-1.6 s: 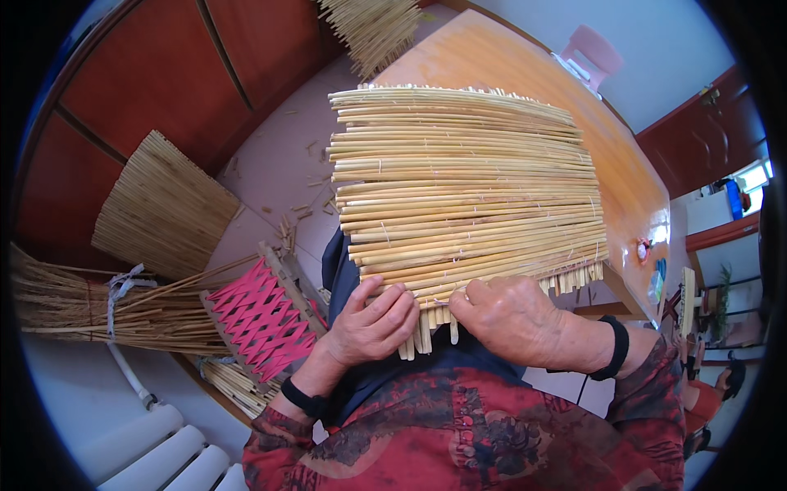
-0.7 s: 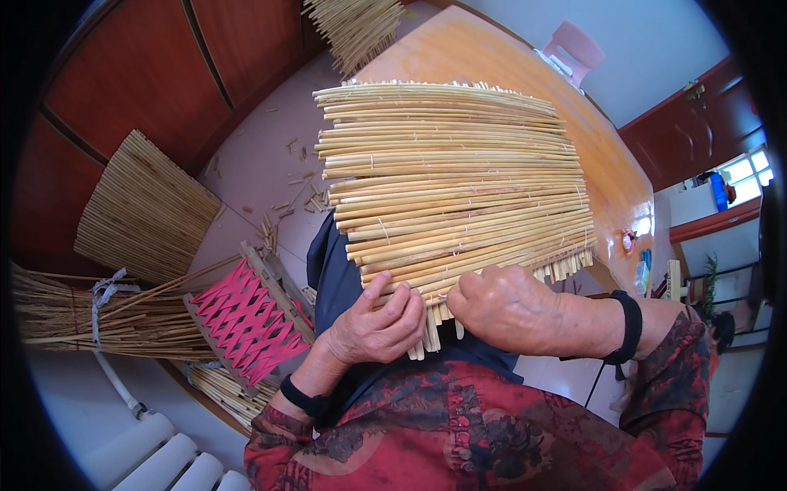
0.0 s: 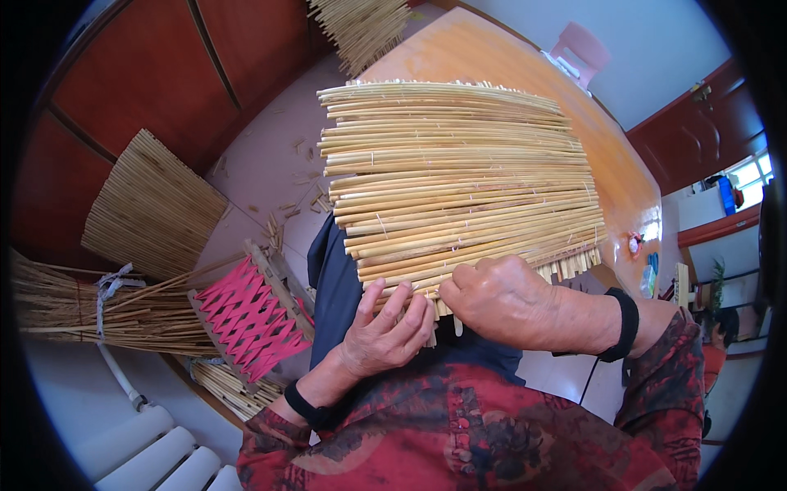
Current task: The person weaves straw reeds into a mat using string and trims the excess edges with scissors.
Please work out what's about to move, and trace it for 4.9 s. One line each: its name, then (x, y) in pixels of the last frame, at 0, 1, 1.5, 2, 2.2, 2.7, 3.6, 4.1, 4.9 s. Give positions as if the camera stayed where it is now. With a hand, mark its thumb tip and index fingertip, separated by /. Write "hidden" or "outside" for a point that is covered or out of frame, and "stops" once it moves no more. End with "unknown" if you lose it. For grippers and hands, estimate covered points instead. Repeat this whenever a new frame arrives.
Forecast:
woven straw reed mat: (459, 193) (473, 193) (499, 196) (594, 235) (634, 247) (666, 289) (713, 301) (656, 219) (575, 156)
white string with needle: hidden hidden (522, 286) (593, 305) (604, 313) (584, 294) (565, 323) (558, 334) (598, 342)
left hand: (420, 324)/(427, 307) (440, 331)/(440, 313) (457, 345)/(457, 326) (516, 359)/(527, 345) (554, 360)/(570, 344) (587, 383)/(604, 378) (640, 383)/(655, 396) (591, 358)/(607, 339) (537, 323)/(567, 283)
right hand: (465, 302)/(468, 296) (460, 311)/(466, 306) (461, 321)/(470, 309) (543, 341)/(550, 318) (564, 399)/(568, 391) (546, 339)/(544, 332) (594, 351)/(592, 347) (593, 363)/(593, 356) (532, 314)/(521, 305)

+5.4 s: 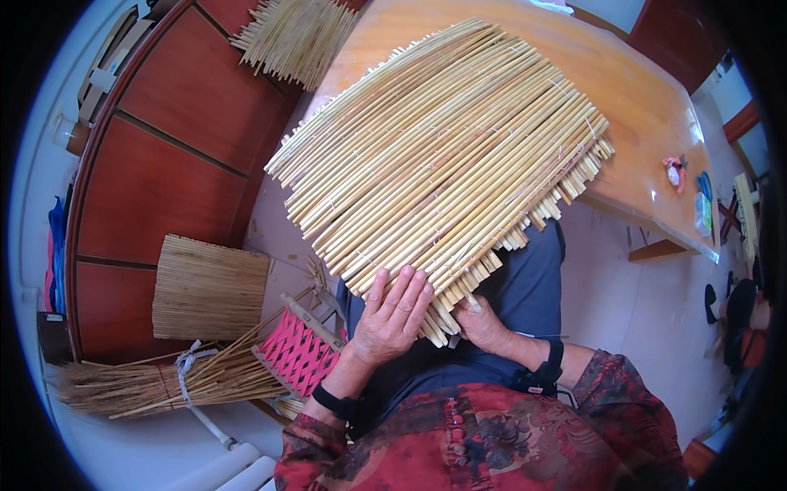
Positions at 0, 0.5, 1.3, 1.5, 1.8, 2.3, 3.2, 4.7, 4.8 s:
woven straw reed mat: (439, 169) (461, 244) (621, 244) (618, 241) (618, 245) (629, 223) (609, 200) (487, 222) (488, 222)
white string with needle: (536, 336) (559, 322) (610, 287) (606, 278) (636, 279) (552, 339) (523, 317) hidden hidden
left hand: (417, 307)/(425, 286) (419, 338)/(425, 330) (512, 363)/(500, 363) (509, 359)/(495, 355) (502, 358)/(483, 357) (516, 338)/(505, 327) (498, 329)/(485, 313) (439, 342)/(445, 339) (439, 339)/(445, 337)
right hand: (445, 314)/(437, 303) (477, 345)/(472, 343) (665, 294)/(668, 299) (673, 286)/(674, 290) (710, 272)/(706, 265) (565, 332)/(557, 310) (531, 311)/(529, 299) (489, 327)/(483, 322) (486, 326)/(482, 319)

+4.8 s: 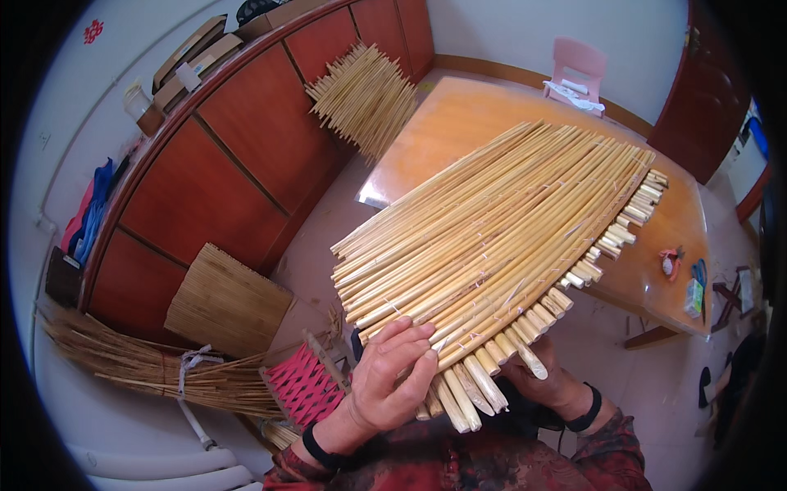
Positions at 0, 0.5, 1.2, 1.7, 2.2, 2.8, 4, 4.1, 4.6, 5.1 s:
woven straw reed mat: (500, 248) (506, 256) (520, 255) (514, 259) (511, 255) (490, 257) (486, 254) (474, 258) (413, 260) (397, 245)
left hand: (431, 363)/(436, 356) (433, 366)/(438, 359) (446, 377)/(449, 368) (444, 378)/(444, 368) (443, 374)/(446, 365) (429, 380)/(431, 373) (426, 374)/(432, 363) (419, 373)/(424, 362) (365, 358)/(361, 335) (366, 351)/(374, 341)
right hand: (488, 365)/(484, 359) (494, 369)/(497, 372) (501, 381)/(494, 375) (493, 372)/(505, 388) (492, 372)/(486, 374) (482, 378)/(478, 348) (477, 361)/(467, 345) (469, 362)/(463, 343) (409, 362)/(410, 357) (388, 349)/(387, 345)

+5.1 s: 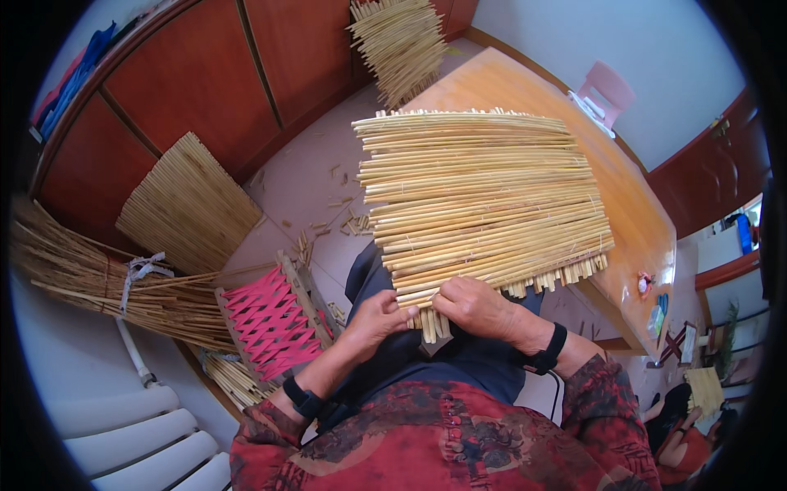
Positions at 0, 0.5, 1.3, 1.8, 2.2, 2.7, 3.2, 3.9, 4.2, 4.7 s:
woven straw reed mat: (483, 206) (476, 211) (455, 208) (492, 196) (504, 203) (500, 202) (520, 199) (519, 196) (515, 191) (518, 202)
white string with needle: hidden hidden hidden hidden (505, 296) (496, 311) (485, 307) (492, 314) (495, 318) (501, 324)
left hand: (419, 312)/(419, 301) (421, 313)/(421, 301) (409, 294)/(411, 283) (434, 298)/(431, 280) (446, 294)/(444, 280) (450, 294)/(449, 279) (458, 296)/(456, 281) (448, 296)/(451, 285) (442, 289)/(444, 291) (446, 300)/(446, 288)
right hand: (447, 313)/(449, 309) (425, 333)/(412, 324) (464, 217)/(463, 229) (483, 328)/(485, 325) (520, 295)/(511, 308) (506, 319)/(508, 314) (477, 327)/(482, 327) (461, 310)/(458, 310) (459, 300)/(455, 303) (513, 348)/(510, 353)

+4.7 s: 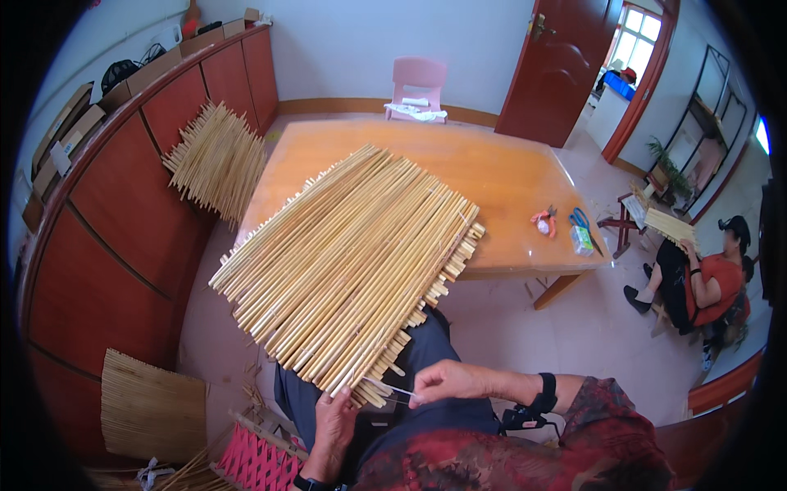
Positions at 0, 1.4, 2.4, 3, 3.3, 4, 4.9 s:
woven straw reed mat: (350, 264) (309, 292) (296, 300) (297, 304) (297, 306) stops
white string with needle: (391, 388) (391, 352) hidden hidden hidden hidden hidden
left hand: (346, 389)/(344, 377) (330, 390)/(333, 379) (324, 385)/(330, 373) stops
right hand: (416, 401)/(421, 404) (444, 323)/(449, 323) (329, 371)/(323, 365) (341, 370)/(333, 367) (342, 370)/(330, 368) (337, 370)/(332, 368) (332, 370)/(327, 370)

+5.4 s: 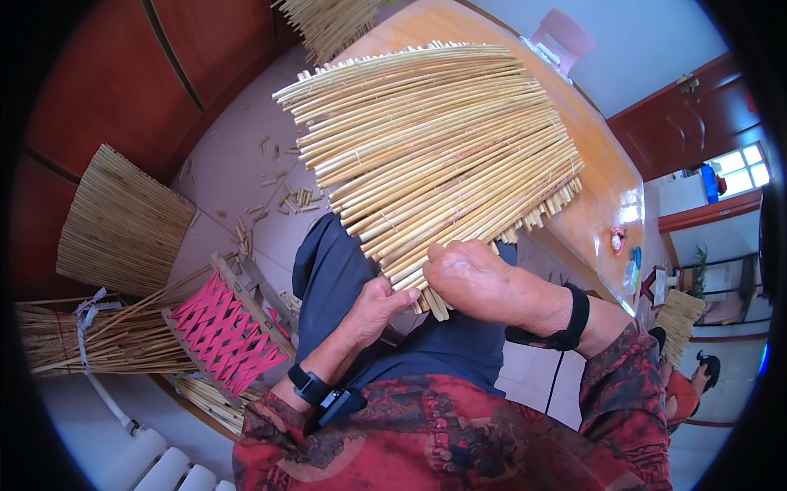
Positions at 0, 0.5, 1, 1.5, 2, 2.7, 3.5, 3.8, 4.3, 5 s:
woven straw reed mat: (433, 163) (536, 195) hidden hidden hidden hidden (707, 314) (697, 295) (673, 266) (654, 284)
white string with needle: hidden hidden hidden hidden hidden hidden (683, 429) (681, 416) (665, 417) (640, 417)
left hand: (415, 293)/(419, 283) (493, 360)/(499, 329) outside/(584, 464) (462, 483)/(483, 462) outside unknown
right hand: (439, 286)/(446, 281) (551, 353)/(564, 337) unknown

